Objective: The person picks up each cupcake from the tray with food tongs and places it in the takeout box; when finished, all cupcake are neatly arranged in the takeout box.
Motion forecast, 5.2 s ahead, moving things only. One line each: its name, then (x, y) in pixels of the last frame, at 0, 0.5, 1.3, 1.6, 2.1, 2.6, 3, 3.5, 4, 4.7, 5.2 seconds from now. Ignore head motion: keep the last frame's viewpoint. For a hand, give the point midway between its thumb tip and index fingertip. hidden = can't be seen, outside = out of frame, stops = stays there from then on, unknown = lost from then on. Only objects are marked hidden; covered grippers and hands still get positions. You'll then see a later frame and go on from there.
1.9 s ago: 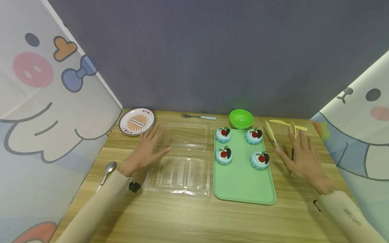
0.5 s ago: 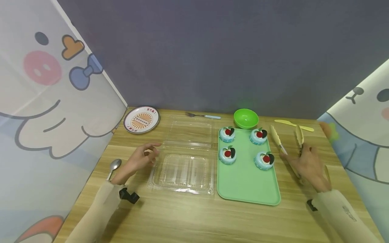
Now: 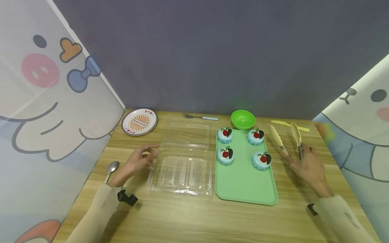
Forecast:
yellow-tipped metal tongs: (291, 146) (289, 152) (287, 175) (285, 174) (283, 173) (282, 170) (280, 165) (264, 159) (229, 159) (195, 164) (189, 163)
blue cupcake with cherry: (261, 160) (261, 160) (261, 160) (261, 160) (261, 158) (260, 157) (257, 150) (241, 144) (205, 150) (174, 164) (170, 163)
right hand: (297, 151) (297, 159) (296, 182) (293, 183) (291, 181) (291, 178) (290, 173) (273, 166) (236, 165) (200, 169) (192, 166)

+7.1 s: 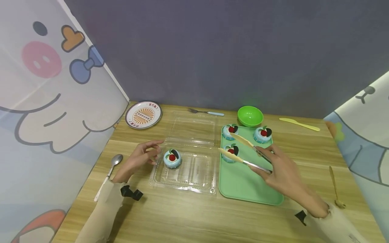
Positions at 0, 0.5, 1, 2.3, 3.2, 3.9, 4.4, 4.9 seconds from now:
yellow-tipped metal tongs: (248, 154) (255, 164) (254, 164) (256, 167) (259, 164) (245, 160) (221, 167) (207, 175)
blue cupcake with cherry: (230, 153) (230, 153) (230, 153) (233, 157) (235, 151) (220, 148) (195, 162) (185, 175)
right hand: (255, 161) (263, 170) (261, 171) (263, 176) (266, 172) (252, 168) (228, 175) (214, 181)

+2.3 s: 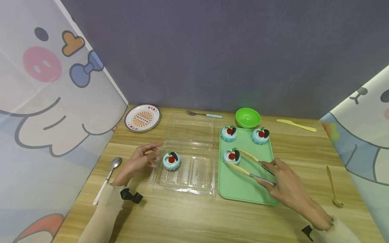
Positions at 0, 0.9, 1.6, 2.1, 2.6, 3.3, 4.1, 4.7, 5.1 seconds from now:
yellow-tipped metal tongs: (254, 167) (257, 164) (244, 161) (220, 168) (207, 176) (201, 175) (205, 172) (235, 149) (261, 142)
blue cupcake with cherry: (232, 157) (234, 152) (218, 149) (194, 163) (184, 176) (179, 178) stops
right hand: (261, 176) (264, 172) (251, 168) (227, 175) (213, 182) (206, 179) (212, 177) (242, 154) (267, 147)

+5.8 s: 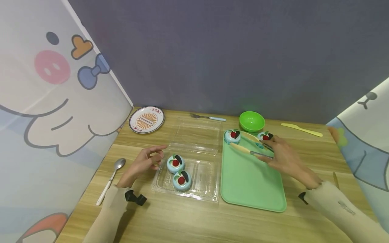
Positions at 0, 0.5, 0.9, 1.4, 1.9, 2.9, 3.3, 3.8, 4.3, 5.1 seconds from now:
yellow-tipped metal tongs: (254, 146) (252, 145) (252, 145) (254, 153) (255, 155) (242, 159) (226, 166) (218, 167) stops
blue cupcake with cherry: (233, 136) (233, 136) (232, 136) (233, 143) (234, 146) (215, 147) (200, 158) (196, 163) (193, 163) (192, 164)
right hand: (263, 151) (260, 149) (259, 151) (261, 158) (262, 161) (249, 166) (232, 171) (224, 173) (220, 170) (222, 172)

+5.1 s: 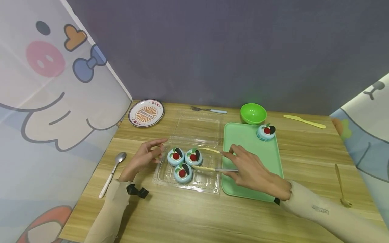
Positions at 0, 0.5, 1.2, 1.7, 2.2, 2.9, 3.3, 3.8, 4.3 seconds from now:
yellow-tipped metal tongs: (218, 161) (236, 153) (289, 142) (290, 145) (287, 145) (278, 156) (276, 158) (263, 159) (237, 170)
blue cupcake with cherry: (266, 132) (266, 132) (266, 132) (266, 132) (266, 133) (255, 142) (253, 143) (238, 144) (209, 161)
right hand: (223, 167) (242, 159) (299, 148) (301, 152) (298, 151) (287, 162) (284, 164) (271, 167) (244, 176)

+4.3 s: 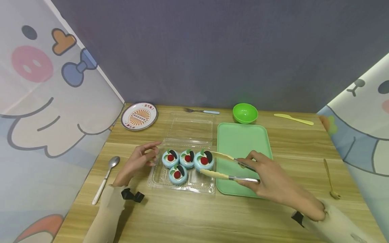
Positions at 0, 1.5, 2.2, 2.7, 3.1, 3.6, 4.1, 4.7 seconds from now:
yellow-tipped metal tongs: (232, 169) (215, 170) (214, 169) (222, 163) (250, 149) (290, 137) (304, 141) (301, 145)
blue cupcake with cherry: (204, 161) (196, 172) stops
right hand: (239, 175) (222, 174) (220, 173) (228, 167) (257, 153) (298, 140) (312, 145) (309, 150)

